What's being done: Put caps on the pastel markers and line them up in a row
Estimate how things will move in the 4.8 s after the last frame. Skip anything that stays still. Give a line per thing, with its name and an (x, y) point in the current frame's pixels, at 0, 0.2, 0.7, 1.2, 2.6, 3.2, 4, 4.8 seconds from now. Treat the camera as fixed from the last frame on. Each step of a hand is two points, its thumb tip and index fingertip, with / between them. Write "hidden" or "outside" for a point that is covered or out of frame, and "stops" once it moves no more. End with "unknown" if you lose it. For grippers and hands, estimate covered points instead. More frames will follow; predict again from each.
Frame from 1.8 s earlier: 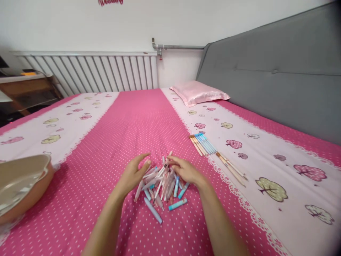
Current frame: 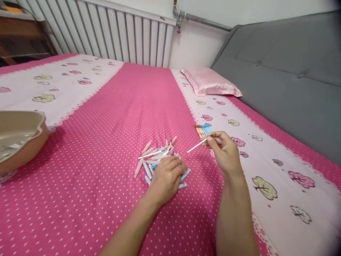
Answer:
thin white pen refill: (199, 144) (198, 145) (200, 144) (197, 145) (200, 144) (207, 153) (199, 157) (199, 158)
pale pink marker barrel: hidden hidden (182, 156) hidden (177, 156) (156, 150) hidden hidden
left hand: (180, 172)/(188, 168) (184, 175)/(191, 169) (184, 163)/(187, 157) unknown
right hand: (207, 137)/(208, 136) (206, 137)/(207, 137) (209, 136)/(209, 135) (209, 135)/(209, 134) (215, 133)/(216, 130) (209, 137)/(212, 133) (201, 142)/(199, 140) (200, 142)/(198, 141)

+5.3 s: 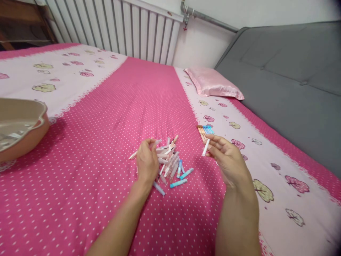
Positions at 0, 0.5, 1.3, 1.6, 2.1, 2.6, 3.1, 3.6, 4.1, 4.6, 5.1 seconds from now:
thin white pen refill: (206, 146) (222, 134) (205, 135) (200, 136) (194, 139) (191, 143) (161, 144) (165, 150) (169, 156) (169, 152) (175, 146)
pale pink marker barrel: (134, 155) (134, 155) (134, 155) (134, 155) (134, 155) (134, 155) (134, 155) (137, 152) (177, 149) (178, 150) (195, 142)
translucent lavender marker barrel: (155, 144) (178, 156) (181, 157) (180, 156) (180, 157) (179, 156) (154, 149) (158, 155) (163, 161) (164, 158) (172, 156)
left hand: (154, 145)/(154, 142) (179, 158)/(182, 152) (182, 160)/(184, 153) (181, 160)/(184, 153) (181, 160)/(183, 153) (180, 160)/(183, 152) (156, 150)/(159, 147) (140, 151)/(139, 152) (175, 155)/(177, 150) (175, 157)/(175, 149) (176, 157)/(180, 153)
right hand: (207, 143)/(205, 136) (207, 137)/(201, 138) (196, 145)/(223, 118) (195, 145)/(212, 117) (194, 146)/(203, 119) (195, 148)/(198, 123) (189, 151)/(189, 127) (187, 154)/(184, 133) (184, 145)/(176, 147) (181, 144)/(178, 143) (193, 140)/(207, 126)

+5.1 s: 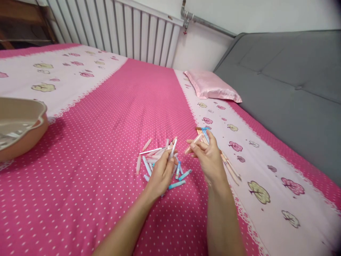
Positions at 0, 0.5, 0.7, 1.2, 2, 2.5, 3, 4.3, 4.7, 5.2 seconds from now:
thin white pen refill: (174, 147) (162, 143) (171, 147) (171, 150) (179, 153) (198, 144) (198, 145) stops
pale pink marker barrel: (193, 144) (194, 146) (195, 143) (187, 156) (184, 156) (181, 156) stops
translucent lavender marker barrel: (171, 157) (162, 152) (168, 155) (168, 162) (173, 160) (158, 155) hidden hidden hidden hidden
translucent pale blue marker barrel: (159, 192) (159, 192) (159, 192) (159, 192) (159, 192) (159, 192) (159, 192) (159, 192) (156, 191) (167, 160)
left hand: (175, 158)/(179, 154) (167, 151)/(168, 146) (173, 154)/(175, 152) (170, 158)/(176, 152) (177, 161)/(180, 155) (162, 158)/(166, 150) (151, 155)/(154, 149) (145, 188)/(156, 192) (151, 186)/(157, 191) (162, 163)/(166, 163)
right hand: (192, 142)/(206, 128) (190, 144)/(195, 135) (193, 143)/(198, 132) (186, 154)/(188, 145) (178, 152)/(173, 149) (208, 137)/(201, 138) (207, 137)/(201, 139) (205, 139)/(201, 139) stops

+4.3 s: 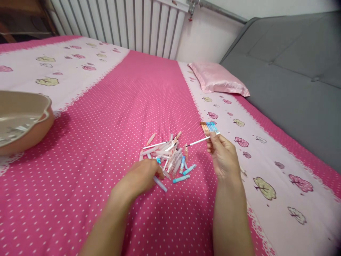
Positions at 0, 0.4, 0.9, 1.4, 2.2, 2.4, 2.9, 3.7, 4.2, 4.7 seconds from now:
thin white pen refill: (202, 140) (203, 140) (202, 141) (199, 141) (195, 141) (189, 143) (173, 141) (174, 143) (186, 155) (185, 157)
translucent pale blue marker barrel: (160, 184) (161, 185) (172, 154) (173, 153) (178, 153) (179, 153) (171, 149) (172, 150) (182, 160) (183, 160)
blue marker cap: (182, 165) (182, 165) (182, 165) (182, 165) (182, 165) (182, 165) (182, 164) (190, 150) (203, 140) (198, 143)
left hand: (150, 181)/(160, 186) (155, 179)/(161, 184) (166, 157)/(170, 157) (168, 157)/(172, 156) (176, 158)/(179, 158) (177, 157)/(180, 157) (174, 151)/(173, 149) (177, 153)/(173, 151) (184, 162)/(184, 163) (184, 163)/(184, 164)
right hand: (211, 132)/(206, 133) (211, 132)/(206, 134) (211, 132)/(205, 134) (209, 131)/(202, 134) (201, 135)/(203, 123) (193, 139)/(190, 127) (183, 160)/(183, 155) (187, 154)/(185, 151) (204, 137)/(202, 139) (198, 141)/(195, 141)

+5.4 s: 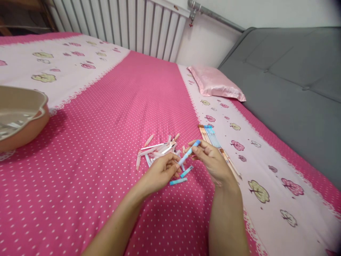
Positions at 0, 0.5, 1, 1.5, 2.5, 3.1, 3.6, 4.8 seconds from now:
translucent pale blue marker barrel: (182, 161) (182, 161) (178, 170) (178, 172) stops
left hand: (184, 166)/(182, 166) (185, 165)/(183, 166) (186, 167)/(186, 171) stops
right hand: (192, 146)/(189, 146) (188, 152)/(187, 145) (190, 153)/(186, 145) (190, 153)/(185, 145) (190, 154)/(186, 138) (187, 157)/(185, 143) (191, 153)/(186, 137) (186, 156)/(181, 141)

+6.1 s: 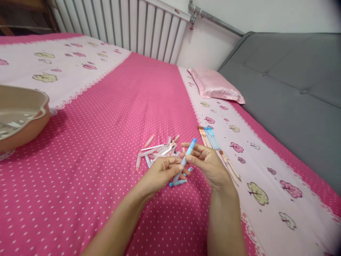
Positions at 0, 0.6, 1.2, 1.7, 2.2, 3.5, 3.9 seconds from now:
translucent pale blue marker barrel: (178, 173) (179, 173) (179, 174) (172, 161) (177, 160) (211, 155) (207, 157)
blue marker cap: (190, 149) (187, 147) (188, 148) (170, 139) (168, 137) (209, 141) (202, 141)
left hand: (190, 166)/(189, 170) (190, 167)/(185, 169) (191, 172)/(182, 170) (180, 155)/(174, 155) (182, 154)/(175, 153) (179, 158)/(177, 158) (166, 155)/(167, 152)
right hand: (185, 158)/(182, 144) (183, 157)/(179, 144) (184, 150)/(182, 151) (181, 155)/(181, 146) (179, 171)/(180, 165) (213, 162)/(214, 159) (210, 163)/(210, 161)

